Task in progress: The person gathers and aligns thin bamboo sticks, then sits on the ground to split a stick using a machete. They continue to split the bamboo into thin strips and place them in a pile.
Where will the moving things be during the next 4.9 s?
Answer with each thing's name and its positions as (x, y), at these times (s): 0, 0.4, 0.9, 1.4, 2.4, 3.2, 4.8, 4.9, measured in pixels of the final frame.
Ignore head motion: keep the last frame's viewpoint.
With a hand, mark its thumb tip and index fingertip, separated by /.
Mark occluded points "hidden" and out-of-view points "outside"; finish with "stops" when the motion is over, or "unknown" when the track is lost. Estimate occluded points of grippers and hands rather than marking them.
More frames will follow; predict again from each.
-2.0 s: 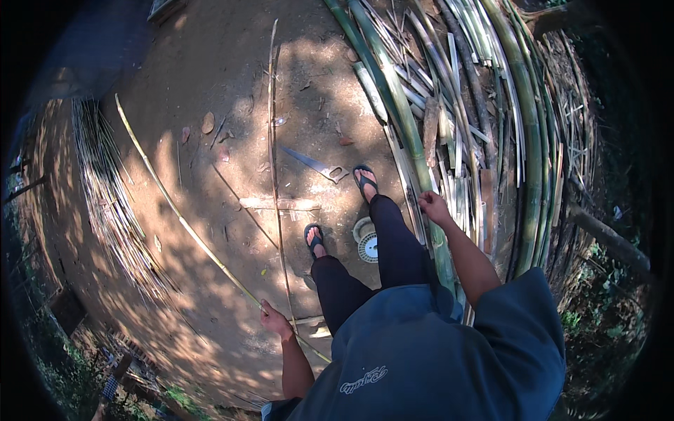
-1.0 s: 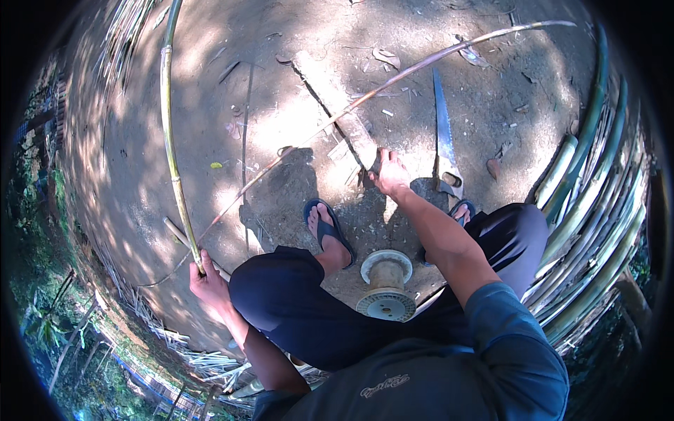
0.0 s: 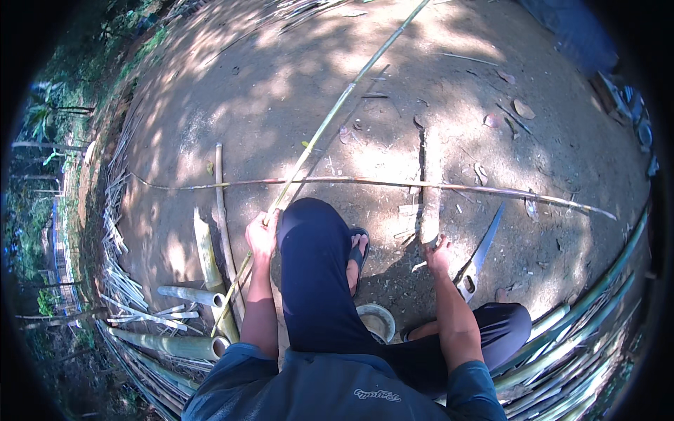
thin green bamboo stick: (297, 168) (266, 200) (359, 192) (429, 192) (460, 283) (495, 232) (512, 209) (518, 207)
thin brownish bamboo stick: (363, 181) (363, 181) (363, 181) (363, 181) (420, 186) (400, 153) (389, 153) (390, 153)
left hand: (276, 212)/(272, 222) (263, 212)/(252, 215) (338, 213)/(324, 201) (343, 143)/(337, 137) (357, 181)/(359, 174) (283, 161)/(281, 161) (281, 170)/(279, 165) (278, 171)/(277, 166)
right hand: (428, 248)/(443, 235) (453, 213)/(474, 197) (543, 255)/(556, 250) (554, 307)/(557, 320) (535, 324)/(544, 323) (545, 238)/(555, 215) (576, 261)/(585, 242) (578, 262)/(593, 241)

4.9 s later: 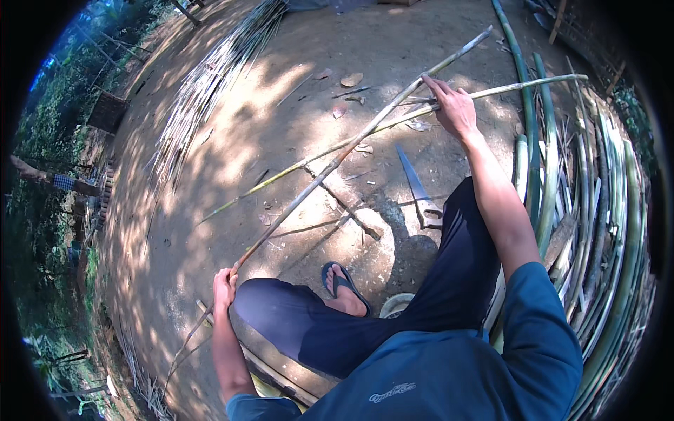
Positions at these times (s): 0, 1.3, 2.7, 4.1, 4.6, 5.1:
thin green bamboo stick: (363, 136) (367, 143) (379, 116) (353, 120) (385, 86) (383, 93)
thin brownish bamboo stick: (295, 204) (283, 210) (303, 216) (261, 250) (273, 233) (286, 228)
left hand: (236, 277)/(232, 275) (219, 292)/(215, 287) (291, 207)/(293, 193) (309, 217)/(296, 232) (379, 178)/(358, 185) (404, 171)/(384, 175)
right hand: (440, 101)/(424, 79) (466, 89)/(461, 72) (431, 107)/(430, 85) (439, 97)/(432, 86) (488, 80)/(488, 73) (490, 86)/(495, 84)

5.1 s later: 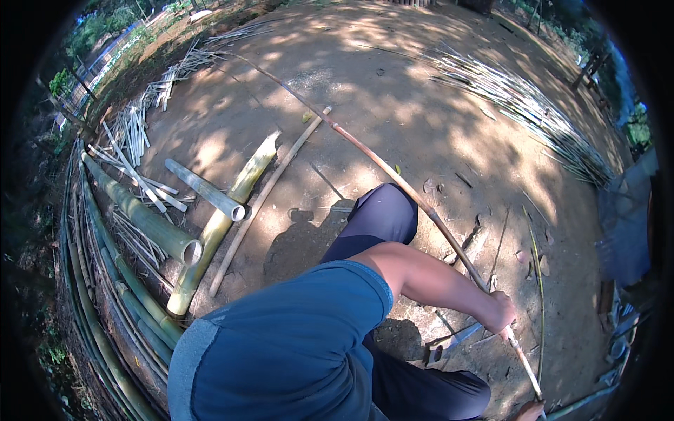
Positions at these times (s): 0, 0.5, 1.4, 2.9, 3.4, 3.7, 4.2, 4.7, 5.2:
thin green bamboo stick: (542, 305) (528, 315) (533, 372) (505, 312) (526, 287) (556, 314) (563, 296) (499, 310) (579, 327)
thin brownish bamboo stick: (432, 214) (437, 222) (457, 201) (444, 228) (481, 257) (473, 252) (476, 258) (465, 257) (461, 238)
left hand: (502, 341)/(497, 322) (496, 354)/(493, 335) (456, 209)/(436, 186) (385, 177)/(385, 171) (473, 264)/(470, 254) (473, 267)/(463, 252) (462, 262)/(455, 249) (455, 262)/(454, 250) (462, 252)/(460, 241)
right hand: (538, 399)/(538, 403) outside outside/(541, 412) (517, 356)/(524, 350) (533, 338)/(534, 338) (554, 373)/(554, 376) (532, 346)/(533, 348) (509, 353)/(514, 345) (545, 369)/(549, 372)

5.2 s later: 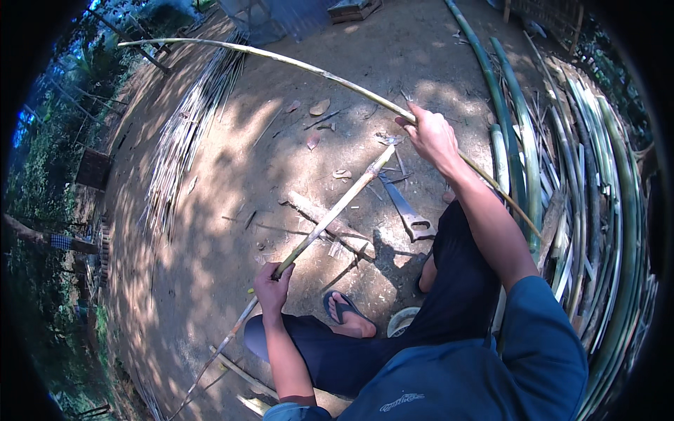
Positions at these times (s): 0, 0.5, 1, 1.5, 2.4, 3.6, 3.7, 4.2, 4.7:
thin green bamboo stick: (348, 84) (312, 156) (322, 189) (326, 174) (328, 158) (340, 179) (346, 179) (360, 184) (355, 201)
thin brownish bamboo stick: (280, 269) (280, 262) (283, 254) (303, 252) (307, 253) (307, 259) (318, 247) (308, 254) (309, 262)
left hand: (293, 266)/(284, 267) (288, 259)/(279, 260) (294, 250)/(287, 247) (352, 205)/(344, 195) (363, 191)/(356, 186) (344, 208)/(338, 211) (332, 236)/(327, 230) (320, 246)/(318, 236) (327, 248)/(324, 241)
right hand: (406, 117)/(412, 105) (377, 155)/(377, 138) (383, 151)/(378, 143) (397, 152)/(391, 150) (398, 152)/(388, 151) (391, 166)/(393, 161) (391, 168)/(393, 163) (391, 169)/(393, 162) (396, 171)/(393, 163)

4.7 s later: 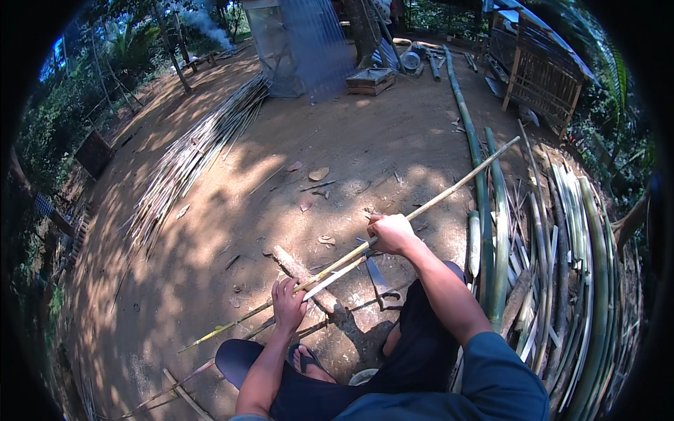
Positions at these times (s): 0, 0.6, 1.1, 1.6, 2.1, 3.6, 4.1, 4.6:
thin green bamboo stick: (337, 264) (334, 272) (334, 265) (322, 274) (304, 247) (298, 271) (275, 281) (302, 270)
thin brownish bamboo stick: (286, 309) (279, 315) (276, 311) (275, 312) (264, 279) (261, 309) (234, 326) (263, 305)
left hand: (304, 301)/(303, 294) (306, 302)/(300, 286) (301, 296)/(298, 287) (302, 297)/(300, 289) (274, 273)/(274, 267) (289, 289)/(289, 270) (288, 280)/(285, 260) (287, 287)/(288, 278)
right hand: (377, 244)/(376, 237) (371, 257)/(372, 243) (364, 248)/(377, 237) (343, 259)/(355, 248) (355, 225)/(360, 213) (391, 187)/(390, 192) (385, 192)/(382, 193) (369, 202)/(368, 207)

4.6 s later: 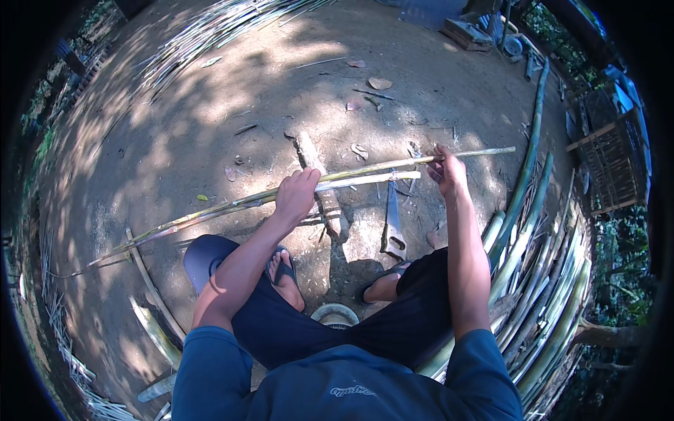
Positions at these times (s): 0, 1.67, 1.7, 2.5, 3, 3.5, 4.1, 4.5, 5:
thin green bamboo stick: (337, 176) (326, 157) (324, 153) (319, 145) (338, 122) (269, 29) (246, 23) (206, 14) outside
thin brownish bamboo stick: (274, 197) (280, 178) (277, 174) (285, 158) (303, 134) (241, 65) (225, 67) (191, 59) (147, 32)
hand saw: (393, 219) (393, 219) (393, 219) (388, 208) (335, 122) (282, 58) (262, 50) (234, 36) outside
white plastic spool stool: (335, 317) (335, 317) (335, 317) (335, 317) (335, 317) (335, 317) (347, 336) (353, 333) (428, 302)
left hand: (311, 187)/(317, 178) (296, 175)/(300, 168) (297, 171)/(300, 164) (302, 154)/(296, 152) (334, 141)/(321, 143) (266, 74)/(262, 76) (245, 77)/(239, 76) (218, 62)/(210, 65) (175, 25)/(167, 35)
right hand: (444, 147)/(437, 150) (440, 169)/(424, 173) (432, 177)/(422, 182) (378, 232)/(384, 237) (306, 166)/(323, 163) (382, 317)/(378, 323) (319, 325)/(319, 357) (328, 323)/(331, 361) (373, 329)/(416, 340)

